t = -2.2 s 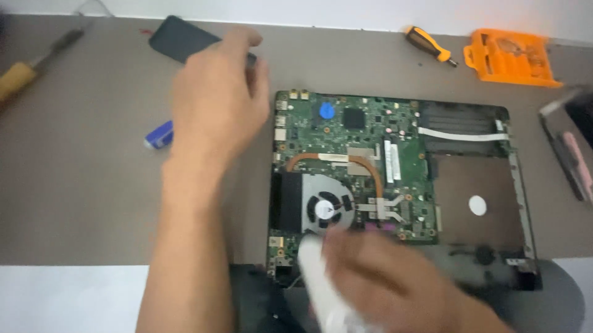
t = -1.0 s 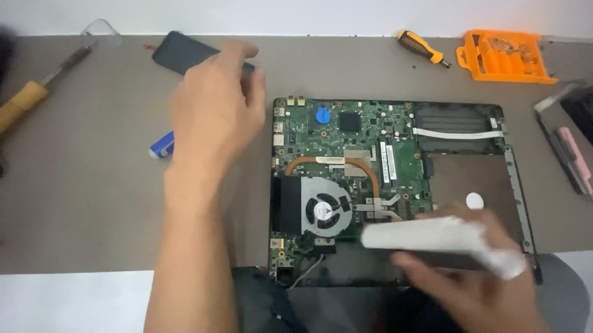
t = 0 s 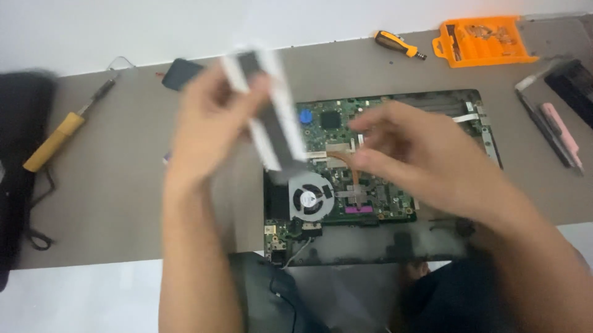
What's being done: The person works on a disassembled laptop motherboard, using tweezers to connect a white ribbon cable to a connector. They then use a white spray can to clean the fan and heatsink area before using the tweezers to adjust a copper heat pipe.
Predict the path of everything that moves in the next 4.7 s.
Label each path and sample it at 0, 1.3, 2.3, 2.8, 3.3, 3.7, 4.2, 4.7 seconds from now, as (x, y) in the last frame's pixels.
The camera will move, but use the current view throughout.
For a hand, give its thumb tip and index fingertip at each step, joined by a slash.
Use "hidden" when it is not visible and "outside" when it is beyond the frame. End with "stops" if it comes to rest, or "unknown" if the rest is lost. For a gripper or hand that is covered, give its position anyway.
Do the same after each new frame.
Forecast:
white and black cleaning brush: (267, 113) (296, 142) stops
slim gray precision screwdriver: (545, 132) (545, 132) (521, 157) (347, 160) (331, 183) (330, 183) hidden hidden
left hand: (262, 82)/(268, 82) (234, 137)/(227, 139) (488, 214)/(510, 198) (321, 143)/(315, 149) (327, 171)/(306, 190) (327, 169)/(306, 187) (324, 197)/(349, 184) (366, 176)/(346, 182)
right hand: (362, 155)/(354, 134) outside (507, 177)/(490, 176) (390, 187)/(384, 179) (379, 195)/(382, 187) (381, 196)/(383, 190) (385, 198)/(385, 190) (395, 201)/(392, 186)

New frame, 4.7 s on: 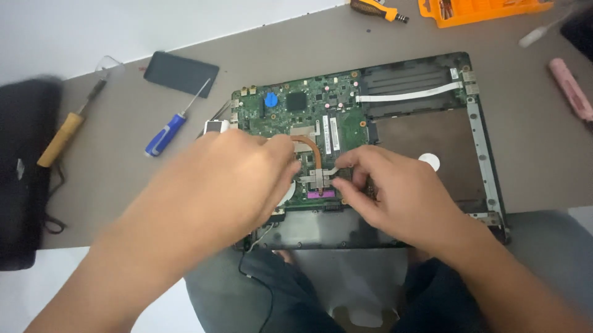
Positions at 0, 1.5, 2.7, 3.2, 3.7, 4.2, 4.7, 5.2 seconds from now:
left hand: (286, 161)/(267, 169) (283, 162)/(285, 153) (280, 161)/(265, 166) (319, 154)/(290, 163) (322, 154)/(295, 166) (321, 157)/(299, 161) (285, 162)/(297, 171) (299, 146)/(315, 148)
right hand: (340, 185)/(341, 168) (349, 171)/(357, 176) (353, 168)/(360, 174) (353, 168)/(361, 172) (353, 169)/(361, 173) (352, 169)/(359, 173) (354, 170)/(361, 174) (359, 165)/(366, 168)

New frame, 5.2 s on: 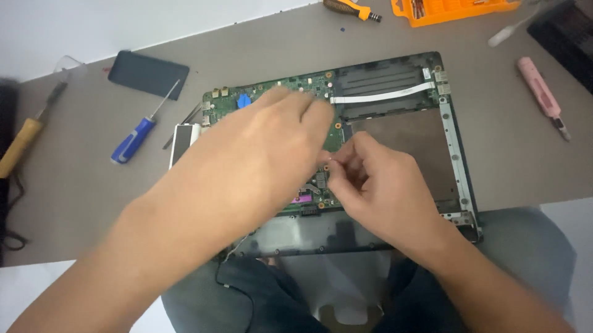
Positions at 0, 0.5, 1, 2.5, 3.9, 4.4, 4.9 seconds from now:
slim gray precision screwdriver: hidden hidden hidden (297, 151) outside outside outside
left hand: (271, 155)/(287, 157) (308, 142)/(319, 103) (311, 189)/(294, 80) (56, 98)/(76, 95) unknown
right hand: (335, 171)/(343, 175) (333, 172)/(339, 175) (265, 140)/(314, 151) (306, 154)/(258, 122) outside outside outside

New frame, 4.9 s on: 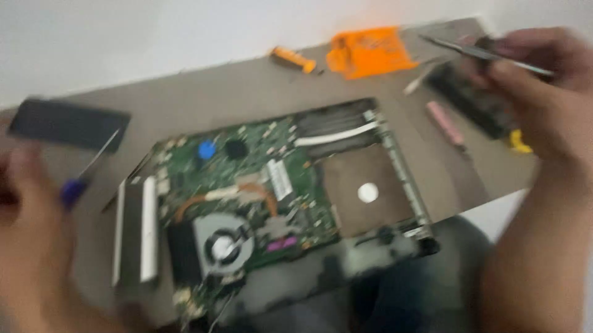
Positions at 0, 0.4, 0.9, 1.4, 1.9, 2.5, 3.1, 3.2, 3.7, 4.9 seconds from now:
slim gray precision screwdriver: (486, 56) (364, 211) (346, 209) (347, 213) (345, 215) (327, 225) hidden hidden hidden hidden
left hand: (22, 155)/(36, 157) (22, 157)/(33, 168) (21, 157)/(36, 166) (19, 160)/(24, 155) (21, 157)/(30, 158) (31, 157)/(38, 157) (26, 159)/(41, 162) (26, 162)/(44, 167) (43, 164)/(58, 168) (36, 158)/(58, 163)
right hand: (490, 69)/(507, 46) (369, 213)/(368, 199) (357, 208)/(360, 200) (357, 215)/(360, 207) (353, 219)/(359, 205) (336, 219)/(328, 205) (338, 235)/(303, 247) (355, 224)/(296, 253) (332, 248)/(292, 230) (322, 233)/(286, 212)

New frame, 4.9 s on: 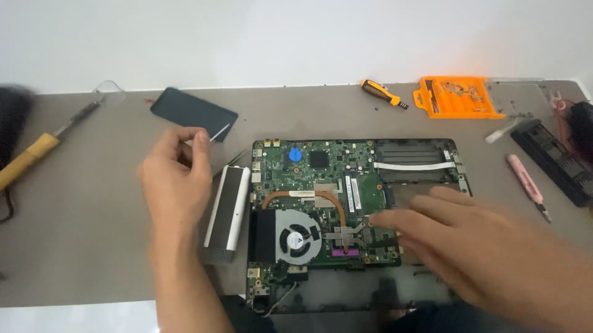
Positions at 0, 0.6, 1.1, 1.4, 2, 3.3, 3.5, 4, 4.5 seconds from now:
slim gray precision screwdriver: hidden (395, 242) (405, 242) (399, 243) (407, 239) (415, 243) (413, 243) (413, 242) (404, 241)
left hand: (199, 137)/(208, 144) (205, 144)/(207, 151) (232, 153)/(233, 157) stops
right hand: (406, 250)/(374, 224) (404, 248)/(383, 207) (397, 269)/(391, 216) (409, 255)/(377, 219) (424, 253)/(400, 209) (437, 254)/(432, 240) (438, 259)/(428, 241) (437, 255)/(431, 239) (408, 282)/(385, 227)

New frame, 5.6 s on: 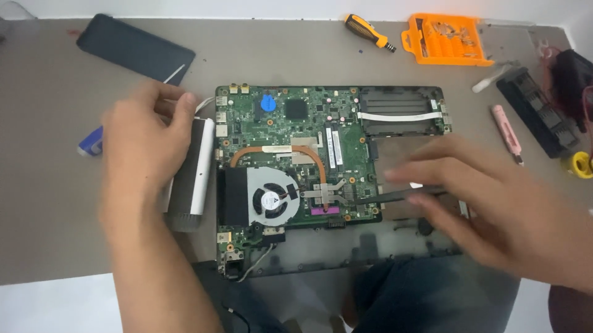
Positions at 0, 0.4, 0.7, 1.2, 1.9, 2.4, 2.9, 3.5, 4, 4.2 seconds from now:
slim gray precision screwdriver: (398, 195) (411, 193) (430, 195) (426, 274) (501, 150) (543, 82) (487, 118) (411, 169) (349, 158) (349, 158)
right hand: (422, 211)/(389, 176) (437, 204)/(420, 187) (452, 187)/(429, 169) (354, 217)/(363, 203) (397, 209)/(393, 195) (534, 41)/(533, 54) (591, 19)/(535, 95) (427, 129)/(431, 148) (349, 132)/(373, 143) (349, 133)/(374, 143)

